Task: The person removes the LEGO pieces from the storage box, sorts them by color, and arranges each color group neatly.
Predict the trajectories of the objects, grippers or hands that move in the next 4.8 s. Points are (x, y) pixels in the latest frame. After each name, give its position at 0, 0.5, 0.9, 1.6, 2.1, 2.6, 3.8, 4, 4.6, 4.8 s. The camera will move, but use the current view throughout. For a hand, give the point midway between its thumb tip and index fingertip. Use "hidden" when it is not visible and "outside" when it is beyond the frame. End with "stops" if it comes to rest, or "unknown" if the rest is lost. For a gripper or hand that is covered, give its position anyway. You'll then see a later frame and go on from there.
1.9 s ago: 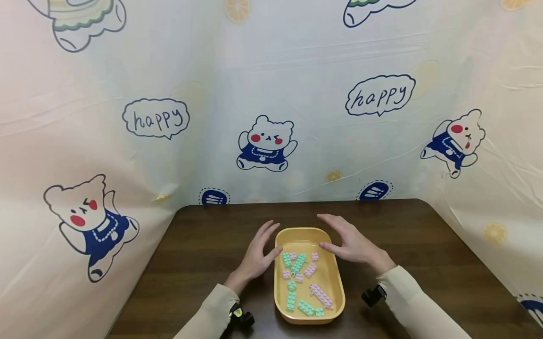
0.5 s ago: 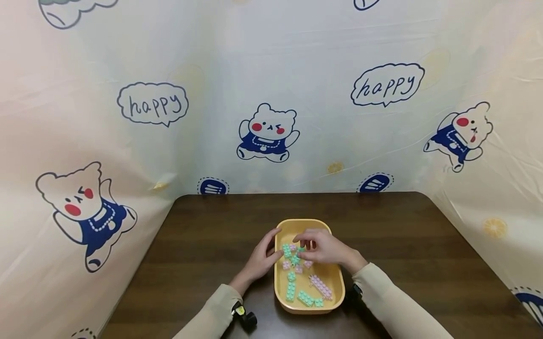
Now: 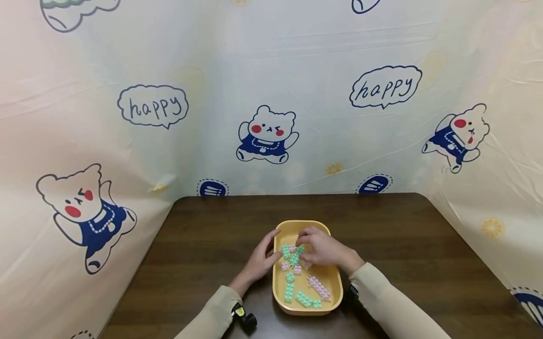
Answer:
long mint green brick: (297, 256) (296, 256) (296, 256) (296, 256) (305, 240) (327, 225) (343, 237) (341, 240) (343, 245) (343, 246)
right hand: (290, 253) (291, 252) (290, 254) (290, 254) (300, 242) (323, 228) (339, 238) (338, 241) (340, 245) (340, 246)

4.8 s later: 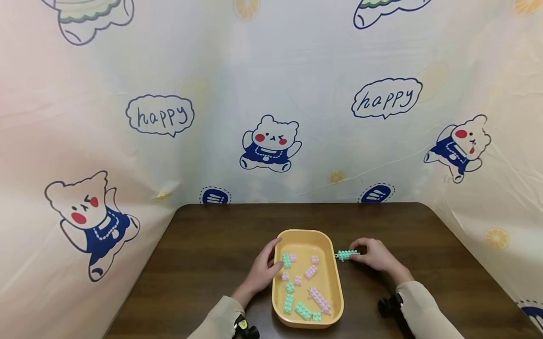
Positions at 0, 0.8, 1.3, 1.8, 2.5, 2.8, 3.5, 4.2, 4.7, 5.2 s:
right hand: (343, 254) (344, 256) (342, 246) (321, 236) (286, 230) (278, 235) (276, 250) (277, 258) stops

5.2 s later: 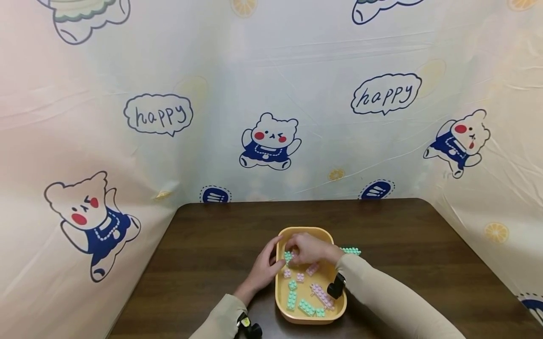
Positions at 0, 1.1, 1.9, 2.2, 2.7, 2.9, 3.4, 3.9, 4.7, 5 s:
medium mint green brick: (288, 257) (290, 247) (335, 230) (352, 234) (371, 248) (373, 251) (373, 254) stops
right hand: (279, 259) (280, 247) (327, 232) (344, 236) (363, 248) (365, 251) (364, 255) (363, 256) (364, 253) (348, 239)

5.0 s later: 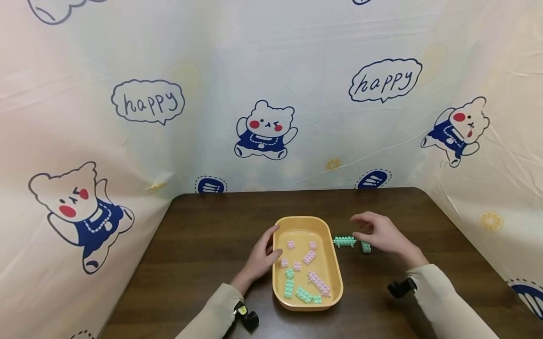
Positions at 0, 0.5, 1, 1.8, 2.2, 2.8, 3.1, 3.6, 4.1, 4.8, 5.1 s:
medium mint green brick: (288, 288) (288, 288) (288, 288) (288, 288) (289, 286) (289, 284) (289, 285) (289, 284) (301, 258) (338, 239) (347, 238)
right hand: (344, 230) (289, 261) (272, 280) (272, 290) (274, 291) (275, 289) (276, 291) (275, 289) (288, 264) (322, 242) (333, 241)

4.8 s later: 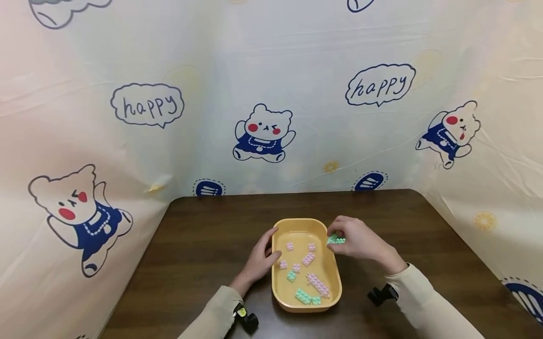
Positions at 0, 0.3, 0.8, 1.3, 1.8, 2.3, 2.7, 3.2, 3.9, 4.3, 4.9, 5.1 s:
medium mint green brick: (337, 240) (345, 239) (348, 251) (343, 254) (343, 256) stops
right hand: (321, 243) (331, 242) (336, 252) (332, 256) (330, 256) (331, 257) (332, 257) (331, 257) (333, 251) (318, 236) (293, 237) (291, 239)

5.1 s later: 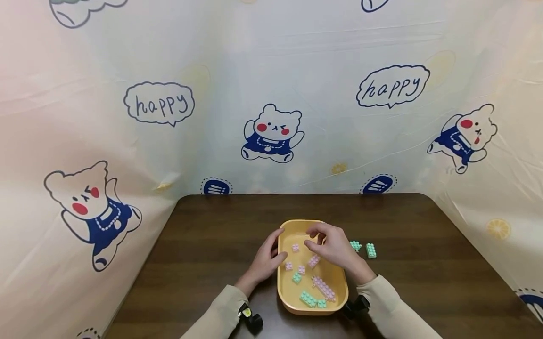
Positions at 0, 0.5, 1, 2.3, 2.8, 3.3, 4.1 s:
small square mint green brick: (297, 278) (297, 278) (297, 278) (297, 275) (301, 267) (315, 257) (352, 250)
right hand: (298, 241) (290, 261) (285, 276) (287, 278) (290, 270) (305, 260) (342, 251)

